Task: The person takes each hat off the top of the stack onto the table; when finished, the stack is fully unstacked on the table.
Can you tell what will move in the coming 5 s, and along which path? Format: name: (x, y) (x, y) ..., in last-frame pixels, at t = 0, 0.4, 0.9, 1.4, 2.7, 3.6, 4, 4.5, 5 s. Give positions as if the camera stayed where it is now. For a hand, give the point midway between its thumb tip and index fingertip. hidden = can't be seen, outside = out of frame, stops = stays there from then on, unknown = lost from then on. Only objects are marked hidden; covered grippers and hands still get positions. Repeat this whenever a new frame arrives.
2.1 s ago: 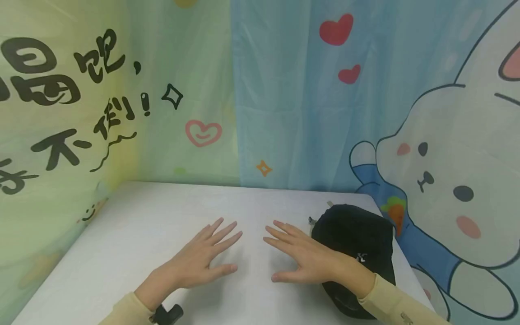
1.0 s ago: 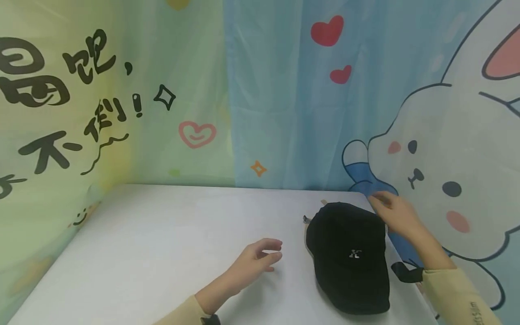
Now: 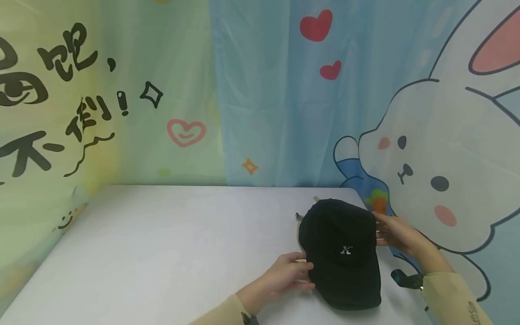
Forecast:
black cap with white X logo: (341, 248) (341, 247) (340, 243) (325, 230) (196, 206) (153, 233) (149, 242) (144, 246) (142, 249)
left hand: (317, 258) (318, 257) (313, 250) (297, 235) (173, 209) (130, 236) (125, 246) (121, 251) (118, 255)
right hand: (373, 213) (371, 213) (371, 210) (360, 196) (240, 171) (201, 197) (196, 206) (193, 216) (190, 225)

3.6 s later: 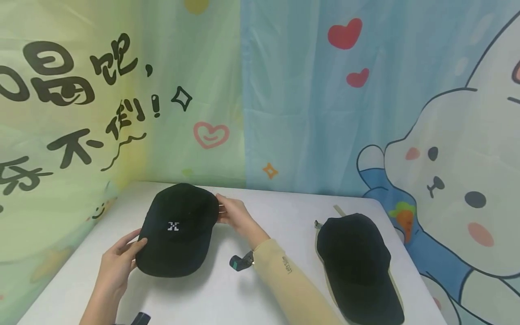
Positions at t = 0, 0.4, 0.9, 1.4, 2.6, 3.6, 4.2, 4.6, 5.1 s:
black cap with white X logo: (176, 228) (172, 236) (167, 241) (165, 243) (164, 250) stops
left hand: (154, 230) (150, 240) (145, 244) (143, 247) (143, 254) (143, 255) (142, 257) stops
right hand: (222, 198) (216, 207) (212, 216) (210, 225) (208, 231) stops

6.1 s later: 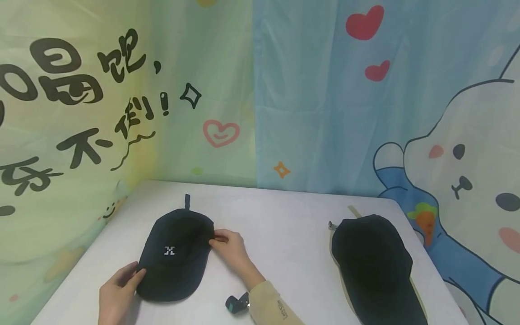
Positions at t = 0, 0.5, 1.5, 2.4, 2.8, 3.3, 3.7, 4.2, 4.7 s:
left hand: (150, 262) (150, 263) (150, 262) (157, 244) (196, 218) (289, 233) (330, 272) (353, 288) (357, 288)
right hand: (219, 234) (219, 235) (219, 234) (227, 222) (252, 197) (338, 177) (395, 203) (392, 226) (392, 228)

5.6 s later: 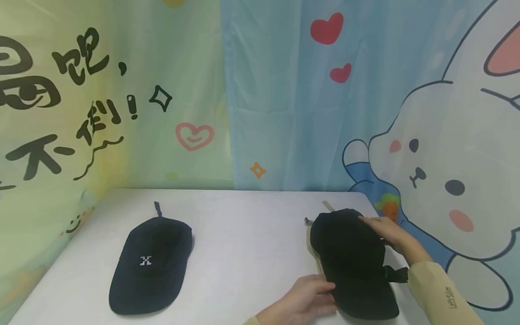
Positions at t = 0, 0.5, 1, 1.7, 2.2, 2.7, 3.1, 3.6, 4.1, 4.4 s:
plain black cap: (353, 262) (350, 258) (352, 257) (351, 255) (348, 250) (333, 240) (316, 235) (284, 228) (255, 228) (244, 232)
left hand: (336, 278) (331, 275) (330, 272) (325, 267) (323, 262) (309, 252) (291, 246) (259, 238) (231, 238) (219, 243)
right hand: (363, 220) (364, 219) (367, 218) (369, 216) (366, 210) (355, 198) (340, 194) (310, 188) (285, 190) (272, 194)

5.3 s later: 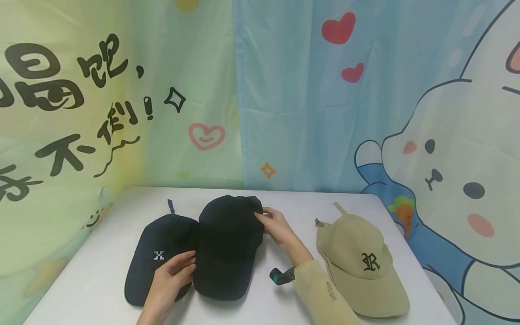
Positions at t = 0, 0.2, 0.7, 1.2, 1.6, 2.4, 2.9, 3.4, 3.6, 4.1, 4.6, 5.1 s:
plain black cap: (228, 246) (225, 246) (222, 251) stops
right hand: (262, 210) (259, 211) (257, 215) (258, 219) (258, 221) stops

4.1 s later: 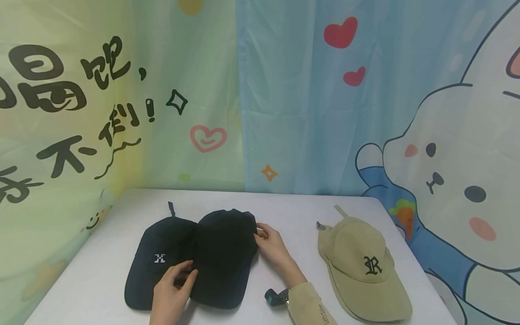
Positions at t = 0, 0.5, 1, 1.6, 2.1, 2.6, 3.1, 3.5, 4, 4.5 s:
left hand: (204, 263) (205, 265) (205, 266) (205, 265) (205, 262) (235, 243) (303, 240) (329, 265) (338, 275) (349, 279)
right hand: (259, 226) (259, 226) (259, 226) (259, 226) (262, 225) (286, 206) (356, 189) (379, 219) (381, 231) (383, 236)

